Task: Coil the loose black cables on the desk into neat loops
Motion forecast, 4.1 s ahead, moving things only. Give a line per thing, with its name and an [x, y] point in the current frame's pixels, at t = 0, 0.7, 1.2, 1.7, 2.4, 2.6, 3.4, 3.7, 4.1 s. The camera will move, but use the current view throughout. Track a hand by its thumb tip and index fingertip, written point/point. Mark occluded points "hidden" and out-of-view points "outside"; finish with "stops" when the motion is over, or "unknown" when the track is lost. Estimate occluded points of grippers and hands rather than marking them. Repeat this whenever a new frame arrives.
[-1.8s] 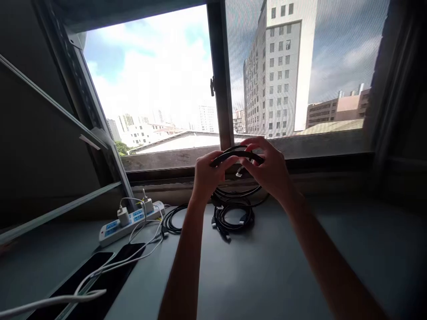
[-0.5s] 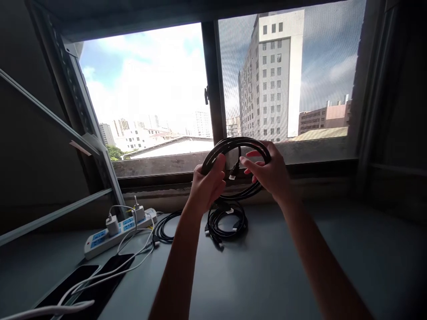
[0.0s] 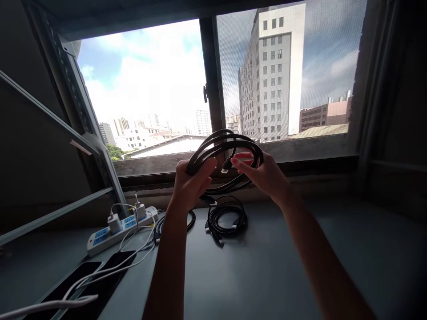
black HDMI cable: [224, 164] [216, 170] [221, 176] [232, 180] [220, 183] [223, 204] [231, 215] stops
left hand: [218, 159]/[195, 183] [193, 148]/[187, 176] [197, 149]/[189, 177] [208, 148]/[200, 179] [209, 164]/[200, 180] [218, 190]/[212, 198] [221, 207]/[212, 205] [227, 207]/[221, 204] [231, 213]/[227, 210]
right hand: [231, 160]/[233, 153] [222, 157]/[229, 182] [232, 151]/[224, 154] [236, 149]/[239, 170] [232, 181]/[229, 166] [234, 199]/[232, 191] [236, 199]/[240, 200] [238, 198]/[238, 196] [239, 203]/[243, 201]

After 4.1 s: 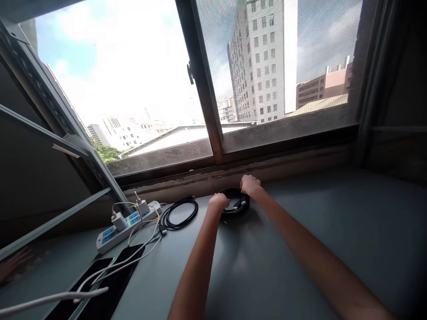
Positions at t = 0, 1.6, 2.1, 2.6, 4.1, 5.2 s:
black HDMI cable: [179, 213] [179, 213] [178, 215] [181, 211] [201, 161] [201, 145]

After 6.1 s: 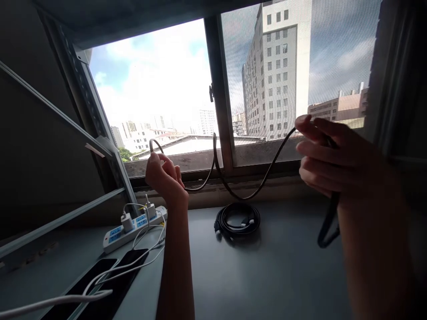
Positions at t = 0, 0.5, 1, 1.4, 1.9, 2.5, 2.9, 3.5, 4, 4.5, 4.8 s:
black HDMI cable: [234, 174] [234, 173] [278, 176] [276, 184] [259, 188] [256, 183] [266, 188] [266, 161] [258, 142] [243, 162] [242, 167]
left hand: [155, 154]/[169, 167] [212, 143]/[220, 175] [261, 159]/[263, 187] [247, 164]/[249, 169] [237, 167]/[241, 151] [224, 155]/[216, 178] [237, 160]/[230, 178] [268, 183]/[277, 205] [236, 156]/[247, 166] [213, 153]/[216, 163] [216, 153]/[218, 164]
right hand: [305, 125]/[287, 129] [244, 152]/[228, 156] [247, 156]/[264, 179] [257, 168]/[263, 176] [257, 191]/[282, 197] [258, 158]/[256, 164] [259, 159]/[253, 166] [275, 145]/[268, 142] [290, 134]/[281, 131] [257, 148]/[263, 146] [252, 146]/[262, 127]

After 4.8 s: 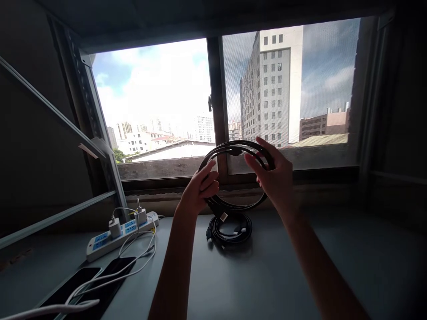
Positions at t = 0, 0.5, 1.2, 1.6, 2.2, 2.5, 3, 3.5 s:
black HDMI cable: [236, 176] [237, 188] [228, 188] [228, 194] [222, 203] [222, 204] [230, 206] [230, 208]
left hand: [213, 161]/[214, 172] [215, 160]/[221, 177] [212, 158]/[203, 186] [205, 159]/[197, 187] [213, 168]/[199, 187] [217, 174]/[212, 186] [225, 175]/[224, 186] [229, 175]/[228, 187]
right hand: [246, 156]/[256, 139] [243, 162]/[239, 155] [233, 168]/[241, 175] [219, 189]/[241, 201] [231, 179]/[217, 171] [234, 182]/[224, 174] [239, 186]/[232, 181] [234, 189]/[236, 183]

